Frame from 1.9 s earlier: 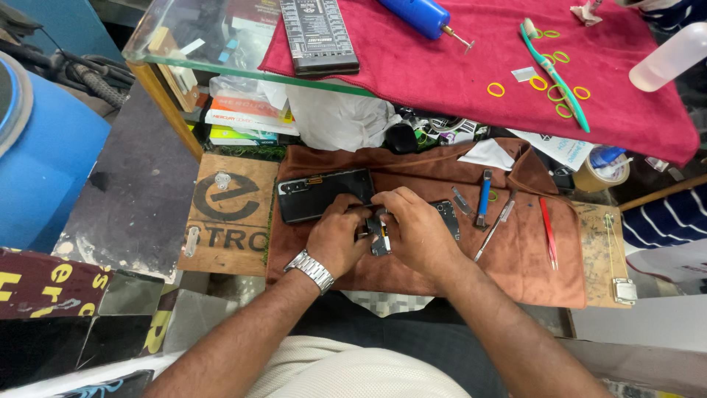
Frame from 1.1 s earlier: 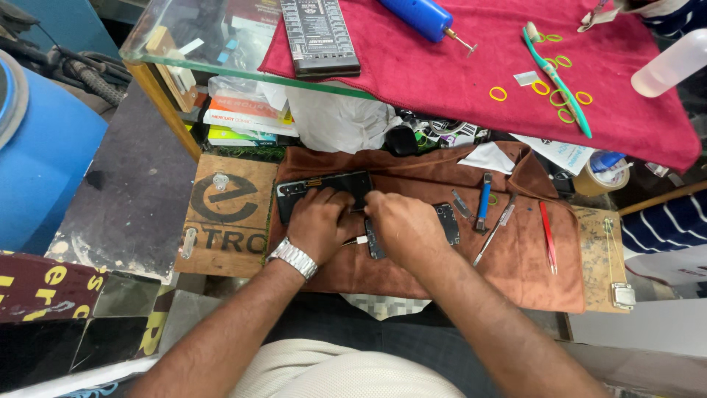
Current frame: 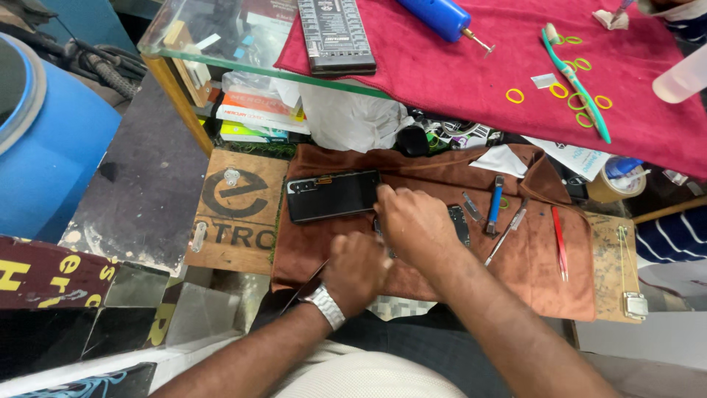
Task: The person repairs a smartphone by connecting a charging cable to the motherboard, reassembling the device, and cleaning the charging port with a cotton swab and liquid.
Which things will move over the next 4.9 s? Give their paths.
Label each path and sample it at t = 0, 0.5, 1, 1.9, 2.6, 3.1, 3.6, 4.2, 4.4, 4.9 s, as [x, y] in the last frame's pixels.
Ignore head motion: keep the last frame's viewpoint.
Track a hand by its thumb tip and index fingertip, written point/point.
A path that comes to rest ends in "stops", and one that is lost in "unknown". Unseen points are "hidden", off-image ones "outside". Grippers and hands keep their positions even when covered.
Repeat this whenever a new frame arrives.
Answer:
dark charging cable with white plug: [312, 277] [322, 265] [322, 265] [371, 239] [365, 236] [367, 236] [367, 236] [368, 236] [374, 240] hidden
small black phone speaker module: [380, 234] [380, 232] hidden hidden [376, 236] hidden hidden hidden [384, 235] [396, 247]
left hand: [387, 262]/[382, 247] [440, 262]/[442, 247] [429, 263]/[429, 249] [385, 276]/[379, 265] [371, 251]/[365, 247] [370, 254]/[366, 250] [371, 253]/[367, 242] [370, 251]/[365, 248] [372, 249]/[369, 242] [376, 249]/[373, 243]
right hand: [381, 210]/[389, 202] [384, 215]/[378, 198] [377, 214]/[389, 213] [383, 233]/[368, 200] [377, 211]/[374, 187] [380, 235]/[362, 198] [364, 211]/[375, 210] [375, 221]/[374, 209] [394, 206]/[395, 187] [418, 243]/[418, 232]

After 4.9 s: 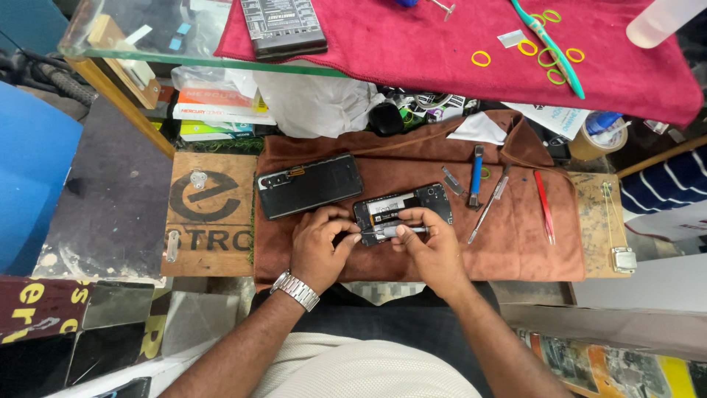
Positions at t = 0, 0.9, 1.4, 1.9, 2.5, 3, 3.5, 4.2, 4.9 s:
dark charging cable with white plug: hidden hidden [347, 233] [340, 232] [319, 245] [319, 245] [319, 245] [319, 245] [334, 223]
small black phone speaker module: [378, 233] [377, 233] [367, 231] [366, 232] hidden hidden hidden hidden [358, 230]
left hand: [357, 238]/[354, 232] [357, 239]/[354, 233] [361, 240]/[357, 222] [363, 244]/[358, 221] [342, 209]/[340, 198] [353, 173]/[351, 169] [353, 180]/[349, 176] [342, 190]/[331, 189] [347, 230]/[345, 222]
right hand: [399, 227]/[399, 215] [391, 231]/[389, 218] [374, 224]/[363, 207] [379, 233]/[353, 214] [357, 223]/[358, 201] [360, 231]/[356, 207] [361, 236]/[354, 204] [360, 235]/[357, 212] [349, 212]/[357, 202]

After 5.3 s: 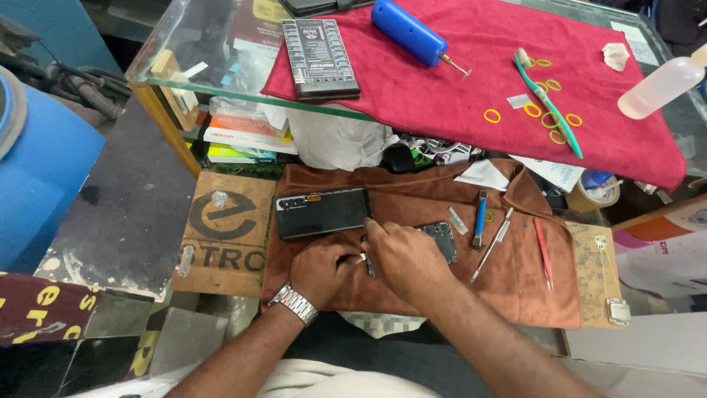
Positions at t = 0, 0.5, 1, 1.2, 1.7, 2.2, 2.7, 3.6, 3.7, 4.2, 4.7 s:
left hand: [356, 260]/[355, 253] [359, 260]/[354, 254] [358, 261]/[351, 255] [358, 262]/[353, 254] [360, 263]/[354, 257] [366, 272]/[359, 263] [366, 275]/[359, 269] [369, 285]/[367, 275] [369, 285]/[367, 275] [371, 285]/[366, 274] [375, 279]/[371, 240]
right hand: [370, 248]/[372, 226] [373, 264]/[353, 233] [371, 265]/[355, 226] [374, 268]/[360, 245] [378, 244]/[381, 231] [389, 259]/[391, 245] [390, 267]/[389, 249] [386, 289]/[370, 269] [386, 287]/[370, 267] [385, 289]/[378, 271] [389, 295]/[375, 265]

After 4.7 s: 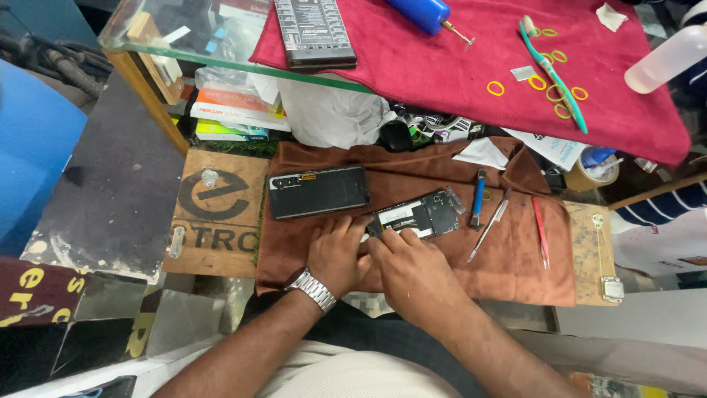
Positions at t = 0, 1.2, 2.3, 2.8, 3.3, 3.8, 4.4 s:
dark charging cable with white plug: [363, 238] [331, 256] [361, 237] [363, 237] [363, 238] hidden hidden
left hand: [373, 256]/[369, 217] [354, 184]/[352, 177] [363, 243]/[359, 240] [366, 244]/[359, 241] [366, 244]/[363, 239] [368, 243]/[367, 237] [347, 254]/[350, 244]
right hand: [388, 270]/[374, 241] [394, 262]/[396, 231] [401, 272]/[380, 231] [392, 257]/[386, 242] [393, 270]/[383, 231] [394, 266]/[389, 238] [370, 238]/[377, 247]

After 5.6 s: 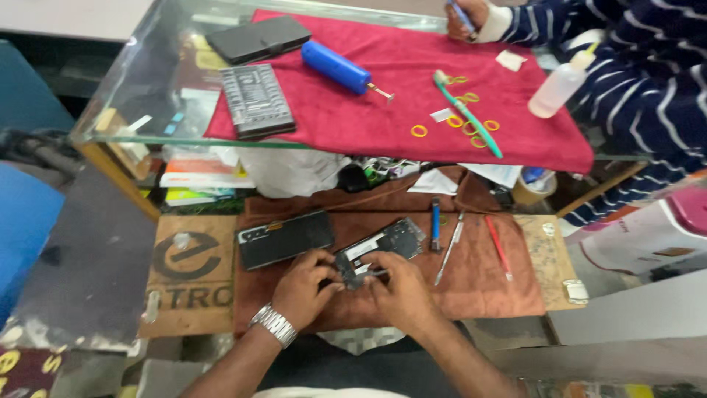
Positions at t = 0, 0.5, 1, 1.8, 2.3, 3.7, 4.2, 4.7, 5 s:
dark charging cable with white plug: hidden hidden [328, 274] [326, 277] [323, 277] [270, 328] stops
small black phone speaker module: [349, 272] [349, 278] [343, 272] [343, 272] [339, 269] [336, 272] [329, 267] [329, 270] [335, 269]
small black camera lens cover: [255, 233] [255, 233] [255, 233] [255, 233] [255, 233] [244, 238] [242, 243] [258, 286] [258, 263]
left hand: [340, 287]/[335, 281] [340, 272]/[339, 265] [346, 283]/[341, 259] [347, 284]/[338, 256] [345, 283]/[340, 258] [247, 240]/[243, 229] [248, 244]/[244, 239] [269, 286]/[266, 281] [268, 261]/[259, 251]
right hand: [368, 279]/[365, 260] [356, 261]/[352, 243] [358, 260]/[346, 244] [350, 290]/[334, 254] [350, 260]/[334, 238] [339, 251]/[352, 248] [344, 259]/[329, 236] [340, 260]/[337, 247] [340, 255]/[340, 247]

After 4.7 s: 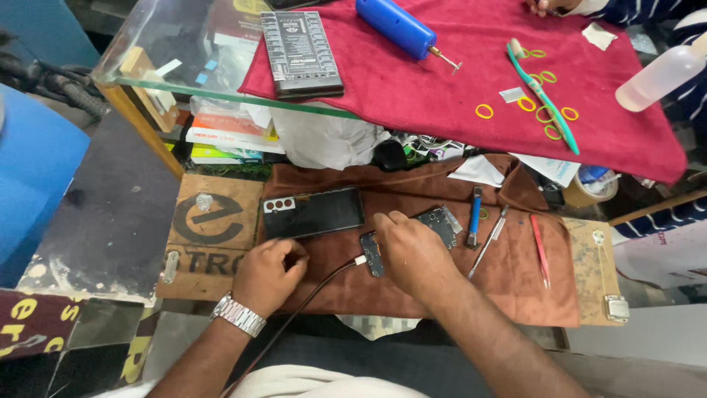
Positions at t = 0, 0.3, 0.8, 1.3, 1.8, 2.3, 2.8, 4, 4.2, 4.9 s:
black phone back cover: [314, 213] [314, 213] [314, 213] [314, 213] [314, 213] [314, 213] [314, 213] [358, 303] [371, 281] [403, 264]
small black phone speaker module: [371, 254] [379, 254] [373, 255] [371, 251] [376, 250] [381, 249] [387, 249] [387, 249] hidden hidden
small black camera lens cover: [291, 260] [293, 236] [300, 237] [328, 246] [330, 246] [332, 246] [332, 246] [332, 246] hidden hidden
left hand: [304, 262]/[301, 256] [305, 236]/[297, 224] [306, 234]/[303, 230] [334, 255]/[330, 246] [397, 281]/[395, 261] [297, 246]/[288, 255] [282, 250]/[254, 196] [417, 247]/[416, 285] [409, 236]/[427, 274] [391, 242]/[421, 261]
right hand: [383, 245]/[382, 230] [384, 240]/[385, 231] [386, 245]/[389, 232] [383, 243]/[381, 232] [371, 267]/[377, 243] [386, 228]/[392, 223] [538, 260]/[547, 257] [435, 283]/[434, 254] [436, 266]/[433, 246] [455, 285]/[455, 266]

